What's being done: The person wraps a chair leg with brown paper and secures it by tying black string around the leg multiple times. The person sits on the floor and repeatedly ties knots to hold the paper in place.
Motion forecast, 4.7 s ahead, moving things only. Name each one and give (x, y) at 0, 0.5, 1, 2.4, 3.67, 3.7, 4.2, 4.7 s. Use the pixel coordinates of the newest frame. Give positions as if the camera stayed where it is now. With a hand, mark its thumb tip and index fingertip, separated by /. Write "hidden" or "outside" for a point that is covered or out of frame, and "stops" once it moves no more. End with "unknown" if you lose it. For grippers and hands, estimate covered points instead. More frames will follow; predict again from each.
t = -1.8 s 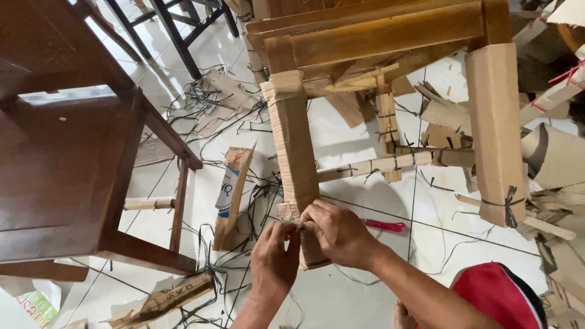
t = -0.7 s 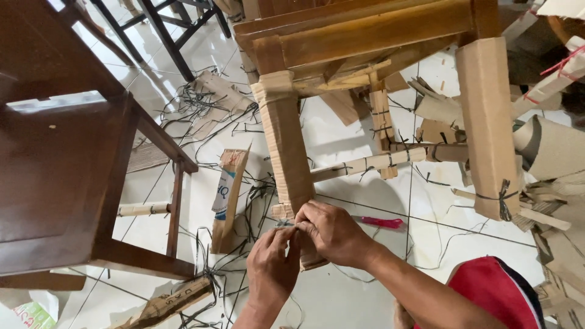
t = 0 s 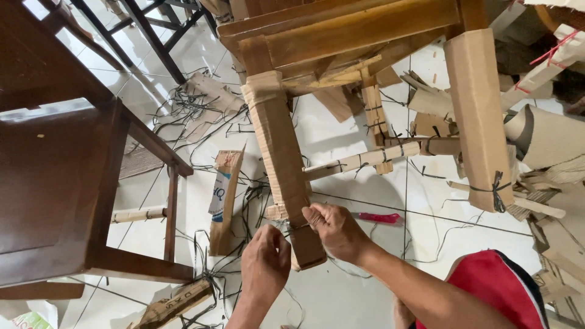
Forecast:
black string: hidden hidden hidden hidden outside outside outside (283, 194)
left hand: (279, 239)/(278, 246) (279, 235)/(282, 244) (296, 241)/(304, 240) outside outside outside outside (247, 206)/(254, 223)
right hand: (303, 208)/(313, 230) (312, 209)/(322, 231) (303, 236)/(302, 223) (298, 238)/(317, 235) (304, 240)/(318, 226) (305, 240)/(320, 227) (262, 319)/(238, 285) (321, 173)/(320, 200)

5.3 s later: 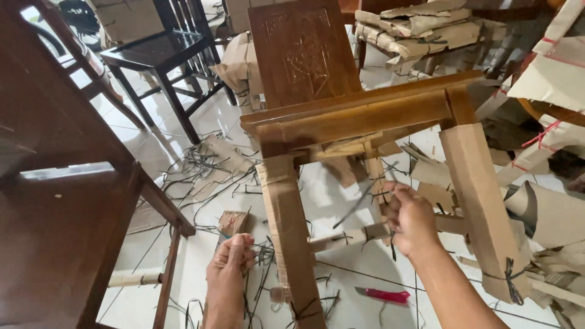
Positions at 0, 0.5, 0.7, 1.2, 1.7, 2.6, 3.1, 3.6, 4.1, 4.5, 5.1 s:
black string: (367, 194) (304, 203) (298, 204) (297, 186) (262, 170) (280, 169) (286, 172) (284, 173) stops
left hand: (241, 236)/(254, 237) (265, 201)/(290, 203) (273, 198)/(290, 205) (254, 193)/(243, 193) (249, 166)/(201, 159) (278, 177)/(269, 171) (287, 181)/(289, 170) (281, 176)/(280, 170) (279, 186)/(261, 165) (286, 184)/(280, 178) (261, 179)/(263, 194)
right hand: (394, 191)/(382, 188) (311, 209)/(301, 207) (300, 220)/(287, 221) (298, 185)/(303, 199) (309, 162)/(305, 173) (286, 175)/(286, 179) (287, 176)/(291, 170) (290, 179)/(284, 164) (287, 185)/(283, 181) (284, 174)/(285, 182) (301, 162)/(303, 170)

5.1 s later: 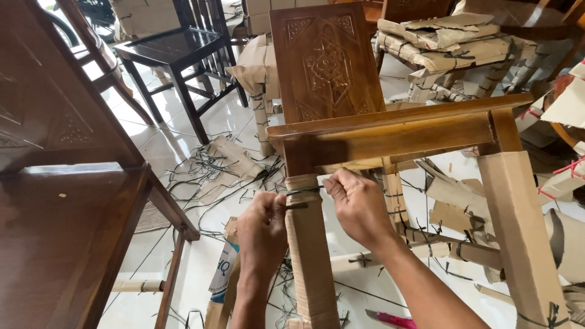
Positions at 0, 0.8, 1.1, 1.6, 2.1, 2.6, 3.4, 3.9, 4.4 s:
black string: (303, 191) (290, 192) (299, 192) (300, 191) (303, 181) (308, 189) (295, 185) (291, 185) (304, 187)
left hand: (282, 197)/(283, 213) (263, 189)/(281, 191) (262, 181)/(273, 198) (276, 187)/(284, 187) (305, 193)/(311, 192) (296, 191)/(299, 198) (295, 193)/(297, 198) (287, 192)/(288, 191) (288, 192)/(288, 194)
right hand: (328, 181)/(328, 189) (307, 172)/(297, 191) (316, 157)/(325, 185) (329, 168)/(332, 191) (307, 174)/(297, 170) (326, 182)/(326, 190) (308, 190)/(306, 185) (297, 188)/(300, 184) (321, 173)/(310, 186)

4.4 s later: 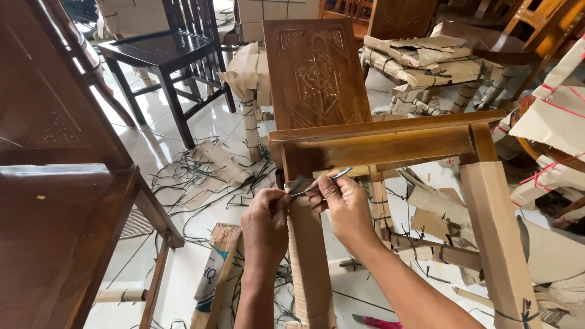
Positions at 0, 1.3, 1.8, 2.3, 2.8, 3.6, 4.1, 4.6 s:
black string: (303, 191) (295, 179) (288, 188) (287, 188) (287, 192) (291, 192) (297, 193) (301, 192)
left hand: (287, 196)/(287, 197) (298, 197)/(300, 196) (289, 190)/(290, 185) (292, 203)/(264, 175) (282, 198)/(289, 196) (285, 200)/(286, 205) (287, 205)/(285, 211) (282, 236)/(285, 236)
right hand: (321, 177)/(310, 190) (288, 189)/(300, 193) (309, 194)/(305, 193) (295, 194)/(296, 194) (292, 189)/(296, 194) (302, 185)/(310, 193) (308, 184)/(319, 193) (319, 261)/(324, 239)

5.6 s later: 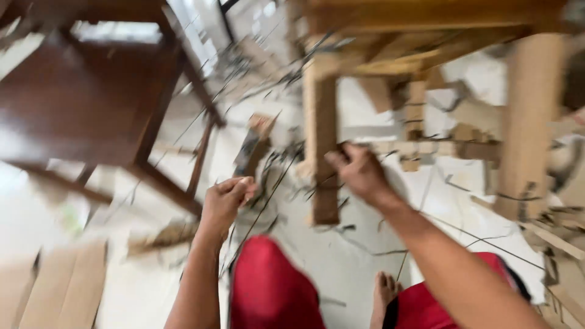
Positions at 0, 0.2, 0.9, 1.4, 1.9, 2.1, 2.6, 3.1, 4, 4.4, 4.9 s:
black string: hidden hidden outside outside (222, 161) (280, 127) (333, 123) (337, 126) (343, 119) (329, 115) (384, 132)
left hand: (247, 181)/(250, 180) (221, 274)/(225, 276) outside outside (213, 162)/(219, 162) (273, 127)/(279, 129) (285, 144)/(289, 152) (337, 137)/(345, 131) (312, 93)/(326, 104) (283, 93)/(297, 98) (367, 155)/(366, 166)
right hand: (329, 153)/(340, 164) (328, 152)/(341, 161) (351, 150)/(354, 150) (337, 158)/(343, 159) (308, 153)/(299, 137) (296, 161)/(282, 141) (392, 88)/(374, 104) (346, 129)/(331, 133) (358, 123)/(354, 139) (361, 124)/(354, 137) (417, 97)/(408, 100)

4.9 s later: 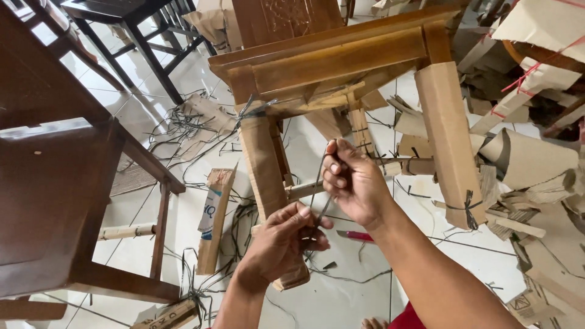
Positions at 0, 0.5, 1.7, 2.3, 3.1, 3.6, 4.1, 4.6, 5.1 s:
black string: (318, 185) (323, 176) (285, 210) (274, 190) (249, 175) (247, 178) (273, 161) stops
left hand: (309, 209)/(310, 221) (310, 211)/(306, 221) (290, 213)/(293, 221) (244, 191)/(256, 204) (249, 176)/(254, 188) (239, 173)/(250, 179) (266, 173)/(266, 165) stops
right hand: (337, 146)/(330, 151) (356, 133)/(339, 134) (293, 209)/(277, 186) (303, 178)/(301, 188) (278, 192)/(285, 193) (298, 182)/(293, 181) (284, 166)/(281, 167) (282, 171)/(281, 165) (280, 174)/(282, 171)

